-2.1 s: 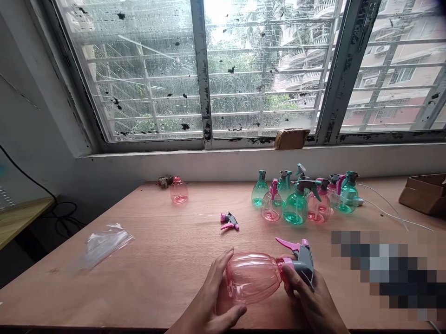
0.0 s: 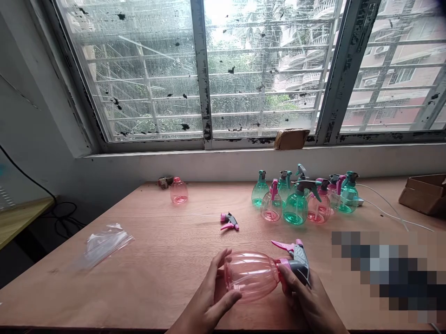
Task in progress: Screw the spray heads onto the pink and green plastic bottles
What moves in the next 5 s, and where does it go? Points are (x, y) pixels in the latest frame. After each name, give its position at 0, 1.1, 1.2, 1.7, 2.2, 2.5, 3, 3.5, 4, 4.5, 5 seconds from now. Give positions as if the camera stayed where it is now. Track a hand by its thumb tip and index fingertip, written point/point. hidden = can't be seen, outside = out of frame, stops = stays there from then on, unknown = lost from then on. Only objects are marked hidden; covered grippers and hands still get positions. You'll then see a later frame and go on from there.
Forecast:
pink translucent plastic bottle: (252, 276) (252, 279) (251, 280) (252, 279) (251, 278) (249, 279) (252, 282) (249, 278) (247, 284) (251, 283) (260, 285)
grey and pink spray head: (299, 260) (299, 260) (299, 261) (300, 261) (298, 260) (301, 263) (299, 258) (300, 263) (303, 269) (299, 263) (305, 256)
left hand: (237, 289)/(230, 250) (239, 300)/(230, 250) (235, 288)/(230, 250) (241, 304)/(230, 252) (245, 313)/(233, 255) (235, 295)/(228, 251) (247, 322)/(228, 255) (246, 318)/(228, 252) (235, 293)/(230, 255) (247, 326)/(230, 260) outside/(238, 267)
right hand: (280, 263)/(287, 284) (280, 265)/(285, 282) (280, 265)/(284, 280) (281, 267)/(281, 275) (281, 266)/(286, 286) (285, 273)/(280, 270) (282, 267)/(283, 279) (282, 272)/(277, 268) (282, 278)/(274, 275) (280, 267)/(279, 270) (285, 264)/(287, 270)

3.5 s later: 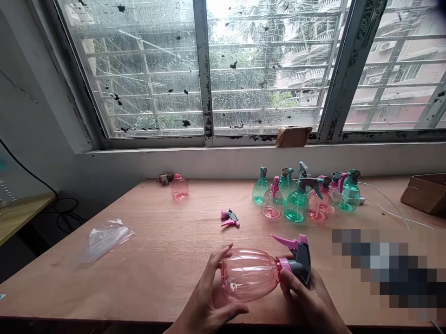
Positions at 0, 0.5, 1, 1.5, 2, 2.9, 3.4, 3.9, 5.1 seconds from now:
pink translucent plastic bottle: (249, 274) (248, 280) (251, 278) (260, 280) (295, 228) (291, 221) stops
grey and pink spray head: (301, 259) (303, 265) (300, 259) (306, 252) (301, 196) (293, 190) stops
pink translucent plastic bottle: (180, 188) (180, 188) (180, 188) (180, 188) (180, 188) (180, 188) (183, 217) (232, 271) (249, 287)
grey and pink spray head: (231, 218) (231, 218) (231, 218) (231, 218) (231, 218) (231, 218) (238, 242) (264, 276) (295, 254)
left hand: (246, 312)/(229, 247) (235, 288)/(230, 251) (247, 320)/(230, 256) (255, 331)/(238, 262) (248, 316)/(246, 260) (185, 182)/(180, 178) (191, 217)/(185, 207) (241, 296)/(222, 246) (245, 309)/(233, 255)
right hand: (283, 267)/(277, 264) (283, 274)/(274, 270) (280, 262)/(280, 266) (286, 260)/(287, 265) (294, 206)/(303, 203) (236, 219)/(232, 212) (239, 243)/(232, 242) (265, 266)/(256, 244) (285, 248)/(272, 251)

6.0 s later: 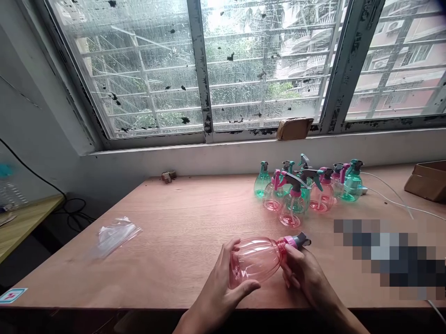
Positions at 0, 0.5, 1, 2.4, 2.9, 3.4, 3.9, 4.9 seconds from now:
grey and pink spray head: (298, 243) (300, 240) (295, 242) (301, 242) (301, 243) (303, 243) (309, 244) (314, 244)
left hand: (258, 284)/(242, 241) (257, 286)/(243, 242) (254, 281)/(240, 241) (253, 286)/(235, 235) (237, 258)/(234, 237) (237, 263)/(236, 239) (250, 288)/(237, 239) (244, 283)/(238, 242)
right hand: (285, 244)/(287, 263) (288, 242)/(280, 248) (282, 245)/(289, 261) (283, 246)/(280, 248) (281, 250)/(277, 248) (282, 251)/(279, 242) (287, 250)/(282, 247) (292, 249)/(286, 251)

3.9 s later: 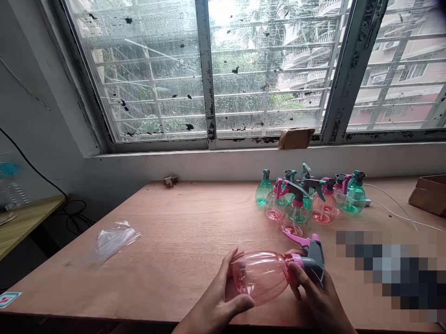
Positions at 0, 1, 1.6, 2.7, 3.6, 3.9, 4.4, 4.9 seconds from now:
pink translucent plastic bottle: (260, 276) (263, 273) (261, 283) (256, 268) (256, 271) (256, 273) (257, 273) (257, 277)
left hand: (252, 302)/(239, 248) (246, 296)/(240, 251) (242, 280)/(245, 256) (243, 277)/(237, 248) (235, 267)/(236, 247) (246, 292)/(231, 245) (248, 296)/(232, 244) (255, 304)/(240, 249)

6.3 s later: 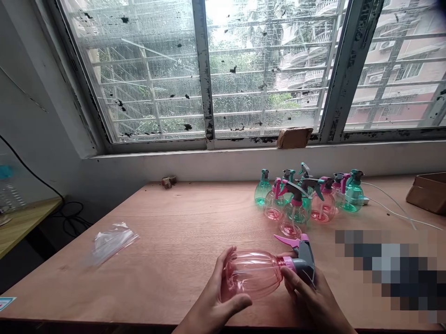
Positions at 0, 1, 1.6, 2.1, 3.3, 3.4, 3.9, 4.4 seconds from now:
left hand: (247, 291)/(234, 248) (238, 276)/(228, 244) (241, 280)/(233, 248) (231, 267)/(231, 251) (238, 276)/(232, 247) (244, 286)/(233, 247) (238, 280)/(232, 246) (243, 294)/(232, 247)

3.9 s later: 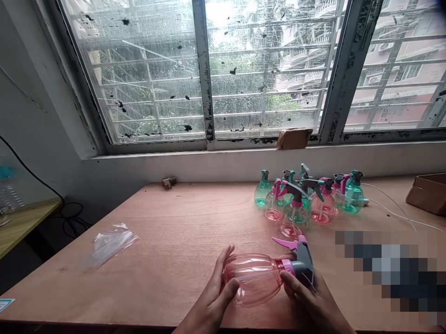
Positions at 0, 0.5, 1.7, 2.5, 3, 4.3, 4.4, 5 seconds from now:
left hand: (238, 281)/(232, 247) (243, 296)/(232, 248) (237, 282)/(232, 248) (255, 319)/(239, 254) (244, 291)/(236, 251) (253, 315)/(237, 253) (253, 319)/(237, 253) (239, 292)/(226, 246)
right hand: (282, 268)/(279, 266) (281, 268)/(280, 270) (281, 268)/(277, 271) (286, 263)/(285, 278) (285, 263)/(279, 267) (285, 266)/(277, 264) (286, 264)/(279, 264) (286, 264)/(285, 282)

